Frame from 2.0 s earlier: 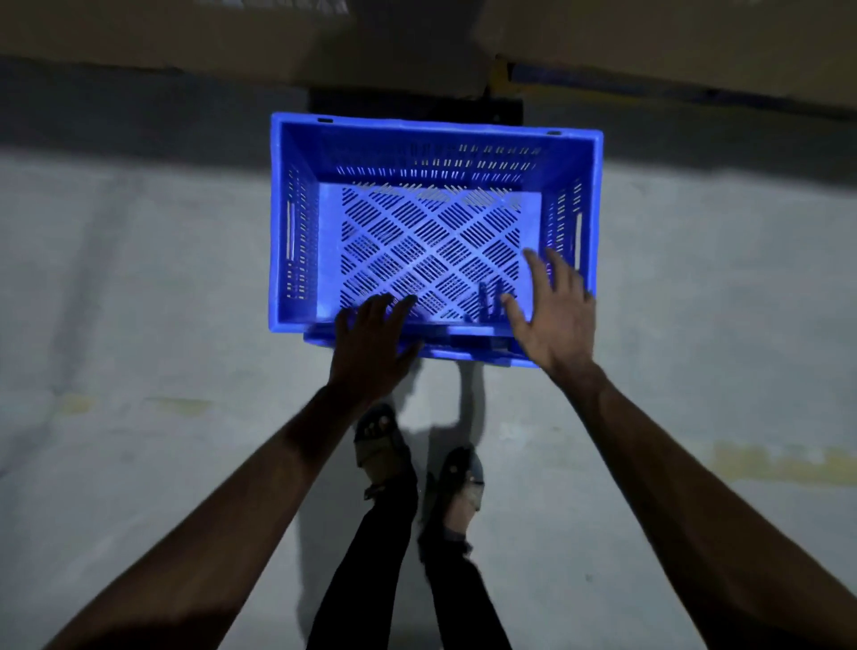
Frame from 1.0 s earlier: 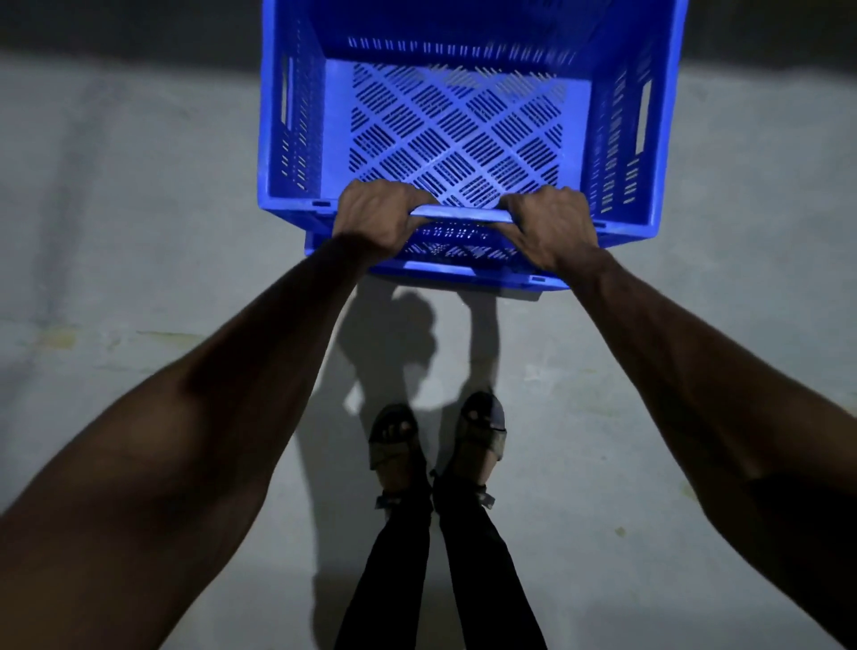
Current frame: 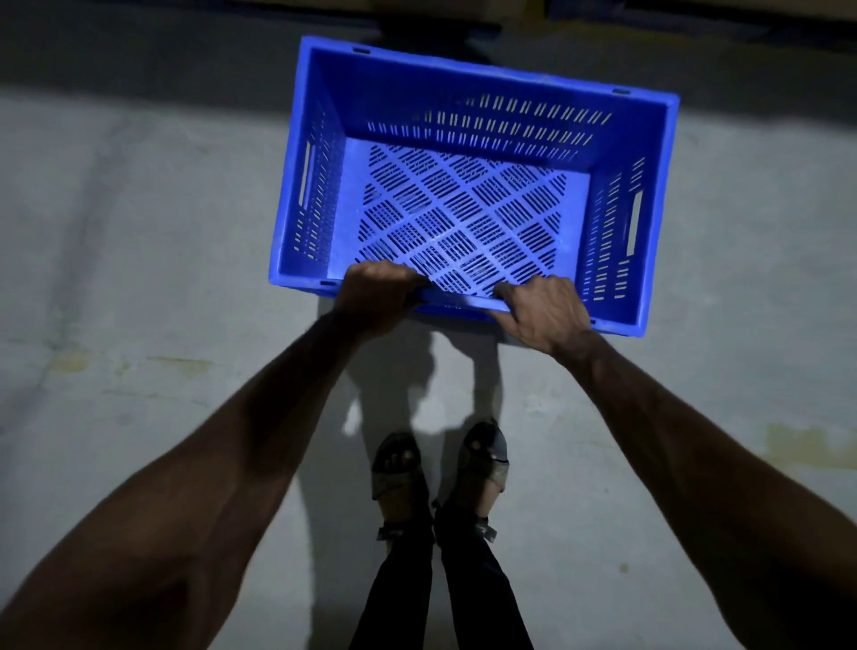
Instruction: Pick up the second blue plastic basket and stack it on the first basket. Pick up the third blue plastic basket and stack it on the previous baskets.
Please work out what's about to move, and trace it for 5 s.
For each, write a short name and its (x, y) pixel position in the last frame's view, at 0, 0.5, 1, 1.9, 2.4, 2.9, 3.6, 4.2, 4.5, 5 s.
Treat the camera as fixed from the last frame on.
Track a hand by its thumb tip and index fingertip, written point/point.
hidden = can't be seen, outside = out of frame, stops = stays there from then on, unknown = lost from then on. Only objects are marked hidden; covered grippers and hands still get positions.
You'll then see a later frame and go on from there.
blue perforated plastic basket: (471, 188) (472, 188) (471, 213) stops
left hand: (423, 288)/(418, 278) (437, 285)/(425, 278) (392, 402)/(420, 341) unknown
right hand: (486, 304)/(516, 303) (488, 304)/(506, 294) (431, 383)/(477, 303) unknown

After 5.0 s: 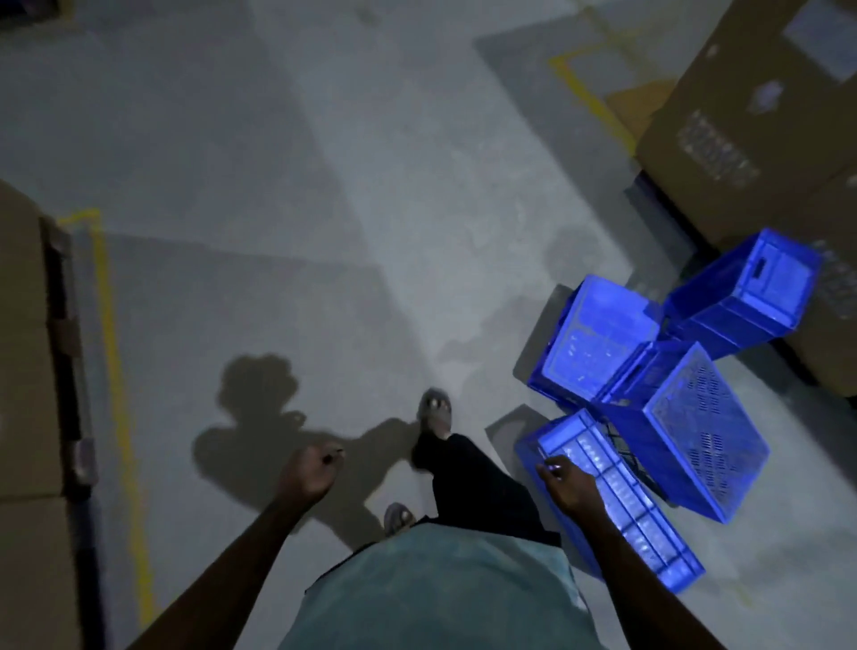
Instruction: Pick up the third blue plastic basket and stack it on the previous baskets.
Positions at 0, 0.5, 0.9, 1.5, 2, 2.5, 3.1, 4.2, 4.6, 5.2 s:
blue perforated plastic basket with chipped corner: (743, 295) (743, 295) (743, 295) (743, 295) (743, 295) (743, 295) (746, 306) (733, 222) (629, 210) (532, 237)
left hand: (344, 457)/(345, 465) (373, 216)/(369, 221) (447, 141)/(451, 139) (537, 64)/(537, 65) (670, 96)/(666, 100) (746, 185)/(742, 189) (768, 244)/(773, 238) (741, 138)/(761, 128) (644, 125)/(657, 121) (545, 170)/(559, 165)
right hand: (539, 472)/(547, 474) (528, 276)/(529, 290) (559, 185)/(553, 206) (587, 175)/(579, 189) (652, 178)/(630, 195) (752, 231)/(739, 240) (759, 299)/(747, 321) (725, 198)/(741, 201) (614, 184)/(629, 193) (509, 219)/(515, 233)

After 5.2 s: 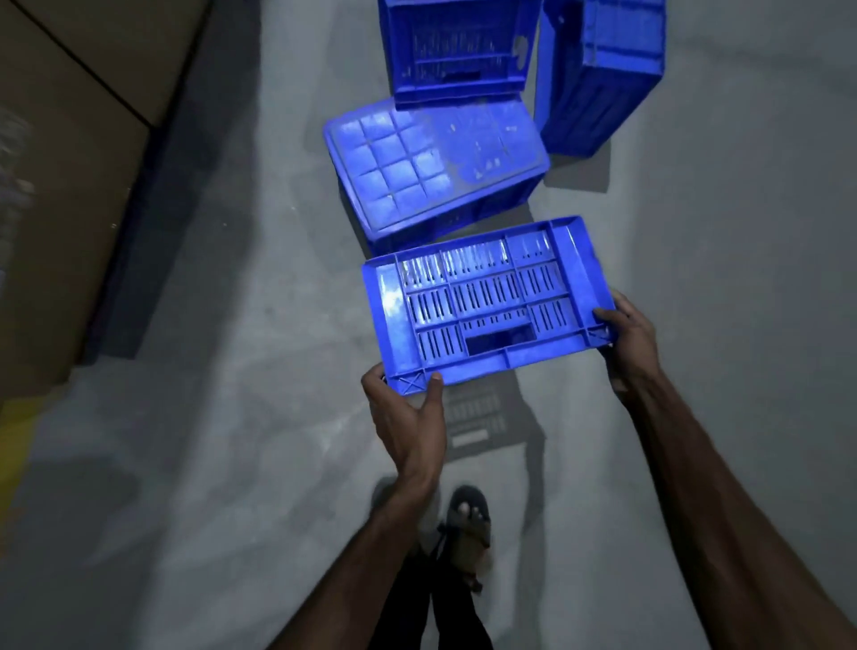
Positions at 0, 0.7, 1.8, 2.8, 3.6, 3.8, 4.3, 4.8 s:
blue perforated plastic basket with chipped corner: (489, 303) (500, 333) (473, 392) (452, 394) (453, 388) (452, 391) (472, 425) (509, 511)
left hand: (435, 374)/(391, 368) (520, 423)/(494, 357) (405, 396)/(394, 367) (363, 372)/(357, 366) (362, 358)/(354, 339) (360, 360)/(352, 341) (336, 394)/(324, 367) (192, 468)/(201, 390)
right hand: (592, 320)/(587, 290) (578, 367)/(603, 375) (520, 374)/(538, 353) (556, 407)/(570, 400) (561, 397)/(573, 381) (561, 394)/(573, 377) (628, 403)/(639, 380) outside

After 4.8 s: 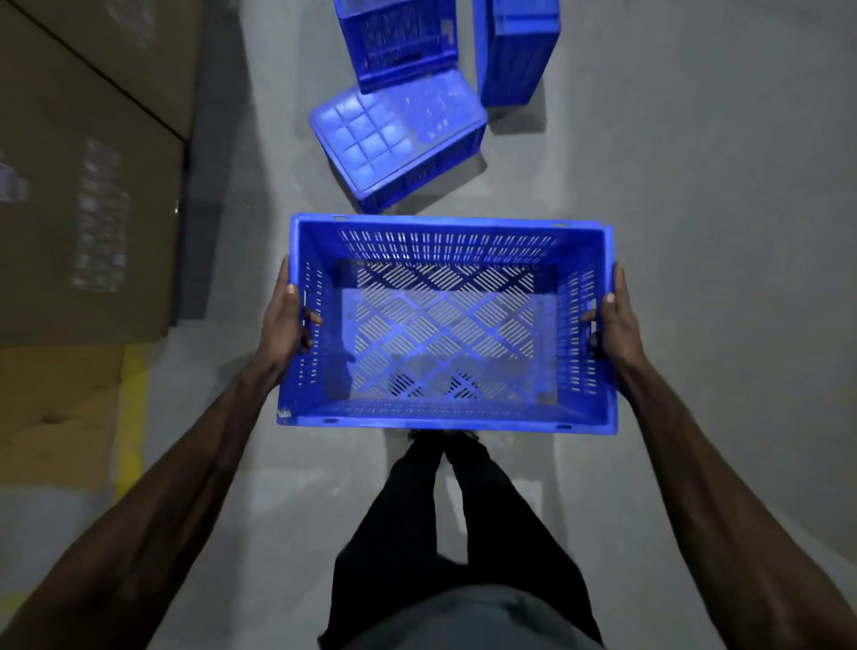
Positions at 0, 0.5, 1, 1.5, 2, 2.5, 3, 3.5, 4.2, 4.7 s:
blue perforated plastic basket with chipped corner: (450, 324) (490, 349) (652, 316) outside outside outside outside outside outside outside
left hand: (294, 281)/(289, 258) (283, 280)/(277, 245) (483, 206)/(480, 165) outside outside outside outside outside outside outside
right hand: (606, 291)/(621, 265) (717, 316)/(735, 279) outside outside outside outside outside outside outside outside

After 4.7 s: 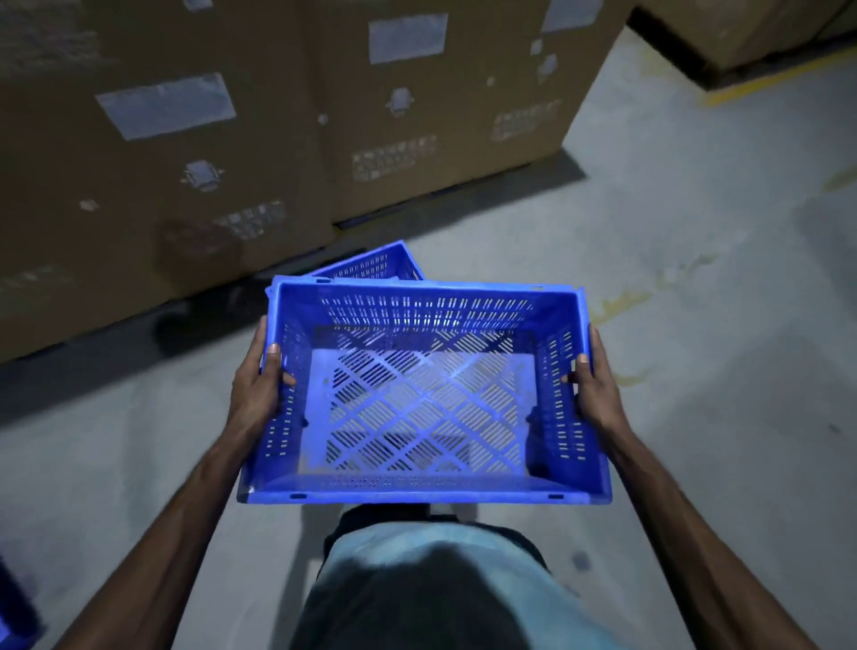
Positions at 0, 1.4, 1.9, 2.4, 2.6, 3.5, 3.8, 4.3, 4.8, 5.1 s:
blue perforated plastic basket with chipped corner: (427, 391) (340, 297) (343, 287) (342, 275) (340, 274) (349, 270) (347, 276) (350, 277) (356, 287) (356, 286)
left hand: (273, 341)/(260, 312) (258, 272)/(240, 265) (291, 274)/(273, 265) (364, 314)/(341, 310) (358, 317)/(335, 320) (359, 309)/(341, 319) (354, 317)/(331, 326) (361, 315)/(340, 330) (362, 323)/(339, 336) (367, 325)/(344, 337)
right hand: (580, 353)/(592, 324) (402, 217)/(403, 205) (402, 214)/(406, 205) (382, 288)/(382, 278) (385, 302)/(388, 290) (394, 294)/(406, 287) (388, 305)/(406, 296) (392, 302)/(408, 295) (396, 313)/(412, 307) (398, 312)/(414, 305)

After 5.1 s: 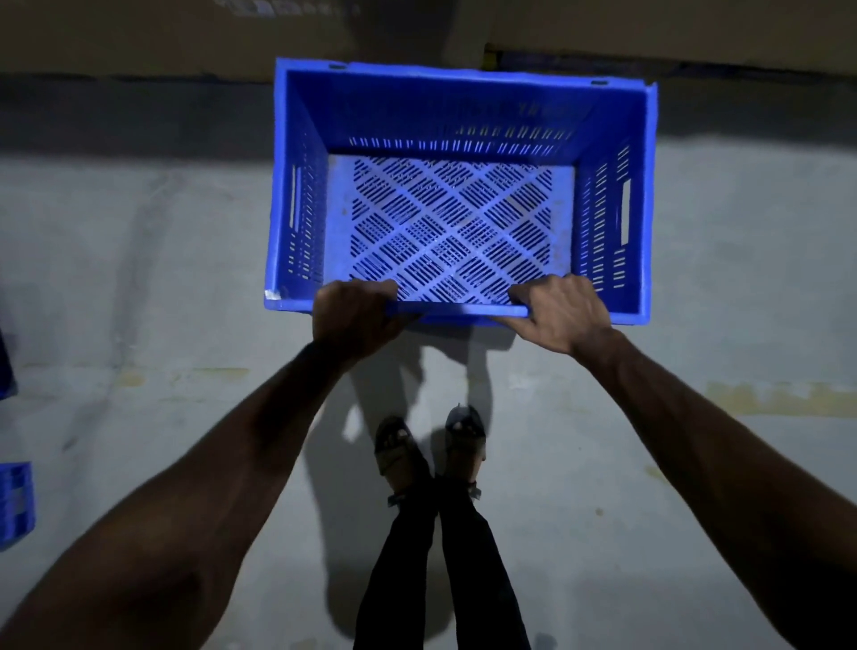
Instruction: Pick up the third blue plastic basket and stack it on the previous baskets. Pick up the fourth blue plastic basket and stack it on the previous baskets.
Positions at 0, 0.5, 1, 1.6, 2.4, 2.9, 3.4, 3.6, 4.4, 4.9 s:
left hand: (422, 309)/(374, 309) (414, 302)/(374, 304) (403, 459)/(389, 449) outside outside outside outside outside outside outside
right hand: (492, 313)/(531, 307) (494, 312)/(526, 308) (522, 426)/(541, 370) (556, 631)/(563, 581) outside outside outside outside outside outside

